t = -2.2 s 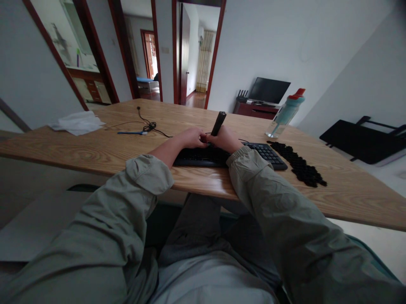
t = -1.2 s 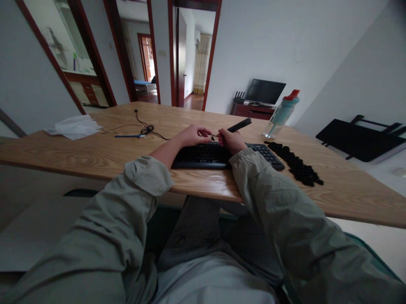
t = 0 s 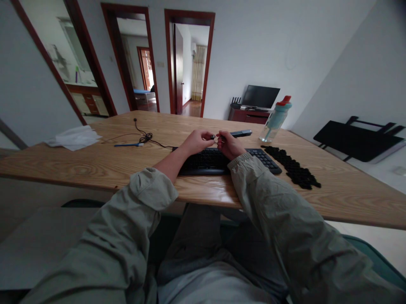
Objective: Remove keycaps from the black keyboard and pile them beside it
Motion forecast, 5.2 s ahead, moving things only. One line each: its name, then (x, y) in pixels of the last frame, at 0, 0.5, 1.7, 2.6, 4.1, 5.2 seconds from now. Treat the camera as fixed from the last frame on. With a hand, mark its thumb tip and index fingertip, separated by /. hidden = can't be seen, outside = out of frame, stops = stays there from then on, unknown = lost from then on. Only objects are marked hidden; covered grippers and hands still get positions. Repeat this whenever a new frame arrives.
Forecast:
black keycap puller tool: (237, 134) (237, 132) (229, 137) (226, 150) (230, 155) (230, 155)
black keycap: (213, 137) hidden hidden hidden (311, 188) hidden
left hand: (215, 142)/(216, 139) (213, 139)/(211, 136) (210, 139)/(209, 137) (216, 149)/(217, 143) (174, 167)/(174, 158) unknown
right hand: (218, 130)/(217, 136) (226, 123)/(221, 132) (230, 134)/(232, 133) (230, 151)/(227, 148) (315, 188)/(317, 188) unknown

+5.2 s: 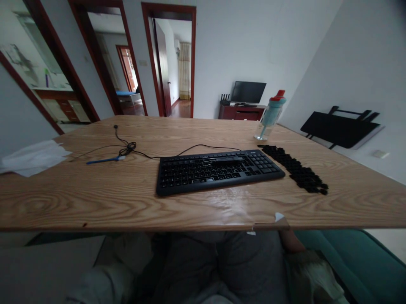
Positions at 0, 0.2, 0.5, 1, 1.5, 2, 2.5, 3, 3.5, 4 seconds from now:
black keycap puller tool: (227, 161) (227, 161) (227, 161) (227, 161) (227, 161) (211, 151) (213, 144) (219, 145) (216, 147) (211, 143)

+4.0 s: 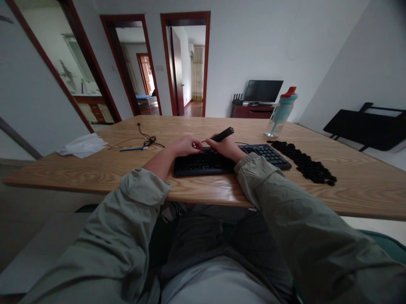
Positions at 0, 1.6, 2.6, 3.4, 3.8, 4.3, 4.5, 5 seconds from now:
black keycap puller tool: (221, 136) (212, 135) (215, 135) (212, 134) (212, 133) (212, 133) (210, 132) (220, 134)
right hand: (206, 141)/(208, 144) (199, 146)/(204, 146) (198, 147)/(203, 146) (204, 150)/(202, 149) (205, 149)/(202, 148) (206, 148)/(203, 147) (204, 139)/(203, 141) (211, 129)/(212, 136)

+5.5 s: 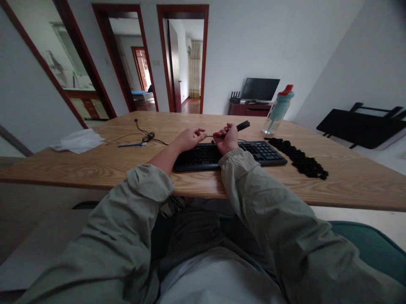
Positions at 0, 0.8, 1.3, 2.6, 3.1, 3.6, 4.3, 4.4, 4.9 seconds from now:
black keycap puller tool: (235, 129) (241, 124) (241, 124) (224, 127) (243, 174) (346, 178) (344, 144) (333, 119) (213, 124)
black keycap: (213, 141) (214, 134) (213, 134) hidden hidden (322, 177) hidden hidden hidden
left hand: (207, 137)/(206, 134) (215, 138)/(214, 133) (215, 139)/(214, 135) (218, 136)/(211, 130) (236, 169)/(237, 152) (176, 133)/(173, 130) (186, 139)/(183, 140) (190, 136)/(187, 137) (201, 143)/(199, 137)
right hand: (227, 124)/(229, 130) (234, 116)/(232, 125) (235, 116)/(233, 125) (216, 138)/(213, 134) (244, 174)/(235, 167) (337, 186)/(336, 186) (312, 150)/(317, 154) (292, 123)/(286, 134) (198, 122)/(204, 135)

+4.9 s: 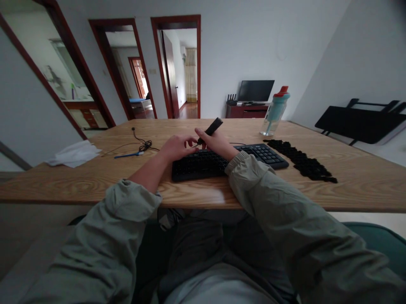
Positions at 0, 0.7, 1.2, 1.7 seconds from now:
black keycap puller tool: (210, 131) (214, 139) (212, 142) (207, 147)
left hand: (199, 150)/(197, 144) (195, 156)/(196, 154) (194, 158)/(195, 159) (194, 157)/(192, 153)
right hand: (195, 129)/(201, 142) (202, 141)/(206, 147) (200, 146)/(205, 148) (196, 152)/(202, 151)

